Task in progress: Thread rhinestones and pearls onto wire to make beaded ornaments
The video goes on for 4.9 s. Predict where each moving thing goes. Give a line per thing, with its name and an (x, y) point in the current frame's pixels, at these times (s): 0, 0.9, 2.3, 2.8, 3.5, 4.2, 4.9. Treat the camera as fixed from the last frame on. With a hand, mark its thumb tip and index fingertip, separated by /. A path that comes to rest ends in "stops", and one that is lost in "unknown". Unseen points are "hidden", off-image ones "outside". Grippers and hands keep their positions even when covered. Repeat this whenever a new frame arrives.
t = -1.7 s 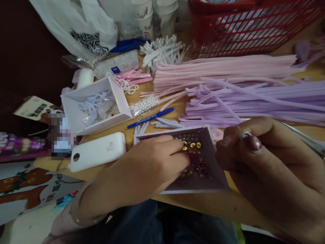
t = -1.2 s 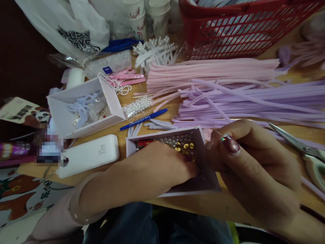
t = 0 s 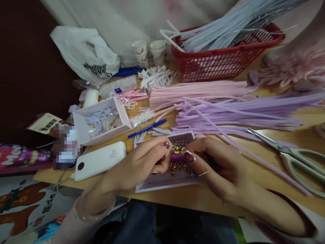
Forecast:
thin wire strung with pearls: (201, 174) (197, 176) (198, 179) (186, 165) (187, 151) (191, 140) (198, 140)
left hand: (169, 145)/(166, 161) (173, 146)/(167, 161) (174, 147)/(168, 165) (187, 145)/(180, 162) (183, 153)/(187, 162) (181, 141)/(180, 152) (170, 169)/(174, 175)
right hand: (188, 156)/(184, 162) (186, 161)/(180, 166) (185, 161)/(181, 169) (183, 168)/(181, 163) (192, 155)/(194, 170) (196, 149)/(198, 160) (202, 144)/(194, 155)

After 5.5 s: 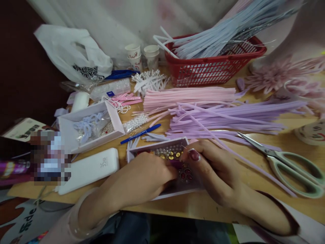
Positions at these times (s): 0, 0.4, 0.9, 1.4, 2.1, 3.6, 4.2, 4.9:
thin wire strung with pearls: (186, 150) (184, 151) (181, 152) (180, 159) (180, 165) (177, 171) (200, 170) (194, 155)
left hand: (169, 178)/(173, 188) (176, 178)/(182, 190) (170, 181)/(172, 189) (170, 156)/(170, 165) (172, 155)/(168, 172) (175, 155)/(168, 174) (184, 157)/(175, 175) (163, 177)/(166, 181)
right hand: (192, 153)/(183, 164) (190, 156)/(187, 171) (189, 159)/(190, 174) (187, 163)/(185, 177) (185, 171)/(181, 183) (185, 178)/(183, 194) (215, 184)/(181, 177) (197, 159)/(192, 176)

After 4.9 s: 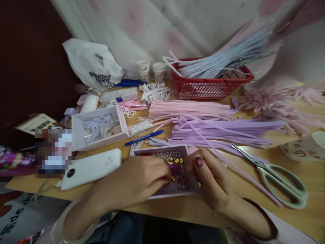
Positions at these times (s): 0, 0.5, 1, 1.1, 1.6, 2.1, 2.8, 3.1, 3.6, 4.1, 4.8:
thin wire strung with pearls: (193, 157) hidden hidden hidden (205, 157) (200, 158) (194, 159) (193, 159) (192, 159) (193, 159) (188, 159)
right hand: (196, 160)/(191, 175) (209, 162)/(197, 171) (215, 157)/(202, 171) (214, 159)/(201, 173) (210, 160)/(200, 177) (203, 164)/(197, 178) (197, 163)/(193, 180) (197, 163)/(193, 179) (198, 162)/(194, 179) (197, 162)/(195, 180) (196, 161)/(192, 179)

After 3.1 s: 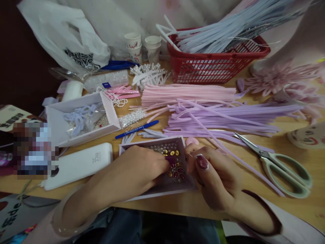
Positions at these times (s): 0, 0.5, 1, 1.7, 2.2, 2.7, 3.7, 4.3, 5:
thin wire strung with pearls: (192, 156) (191, 156) (193, 157) (186, 156) (179, 157) (172, 162) (172, 161) (184, 163) (184, 157)
left hand: (160, 174)/(162, 179) (163, 177)/(163, 184) (157, 169)/(157, 175) (162, 168)/(161, 176) (163, 146)/(160, 161) (167, 148)/(163, 166) (171, 147)/(166, 165) (180, 151)/(169, 164) (157, 168)/(157, 176)
right hand: (196, 162)/(191, 180) (198, 161)/(193, 180) (197, 161)/(194, 181) (195, 160)/(190, 181) (188, 162)/(186, 179) (182, 166)/(191, 185) (181, 163)/(187, 183) (188, 163)/(176, 171) (188, 161)/(184, 170)

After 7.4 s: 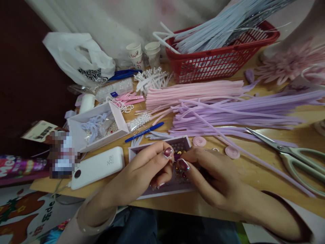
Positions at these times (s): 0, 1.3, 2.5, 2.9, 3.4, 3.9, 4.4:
thin wire strung with pearls: (175, 161) (175, 155) (184, 159) (189, 160) (185, 158) (182, 161) (188, 171)
left hand: (172, 147)/(172, 165) (172, 147)/(172, 162) (176, 160)/(176, 169) (187, 159)/(183, 159) (161, 144)/(157, 147) (170, 154)/(168, 152) (179, 162)/(177, 153)
right hand: (185, 164)/(182, 173) (185, 163)/(181, 170) (193, 162)/(200, 172) (189, 167)/(201, 176) (189, 151)/(183, 157) (186, 154)/(175, 147) (189, 157)/(190, 158)

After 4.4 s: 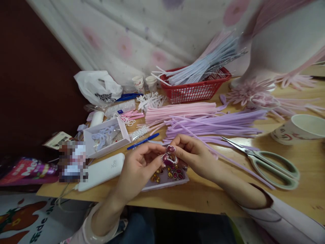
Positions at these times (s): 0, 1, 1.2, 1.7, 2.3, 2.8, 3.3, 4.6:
thin wire strung with pearls: (171, 160) (167, 154) (168, 153) (167, 147) (167, 150) (166, 149) (164, 148) (169, 157)
left hand: (166, 155)/(165, 150) (166, 159)/(164, 148) (167, 158)/(163, 147) (165, 149)/(159, 142) (161, 150)/(162, 139) (161, 148)/(167, 138) (159, 146)/(167, 136) (164, 159)/(170, 142)
right hand: (169, 146)/(173, 153) (167, 152)/(168, 154) (169, 150)/(169, 154) (169, 151)/(164, 143) (169, 149)/(161, 141) (168, 151)/(161, 143) (167, 153)/(160, 142) (166, 162)/(165, 158)

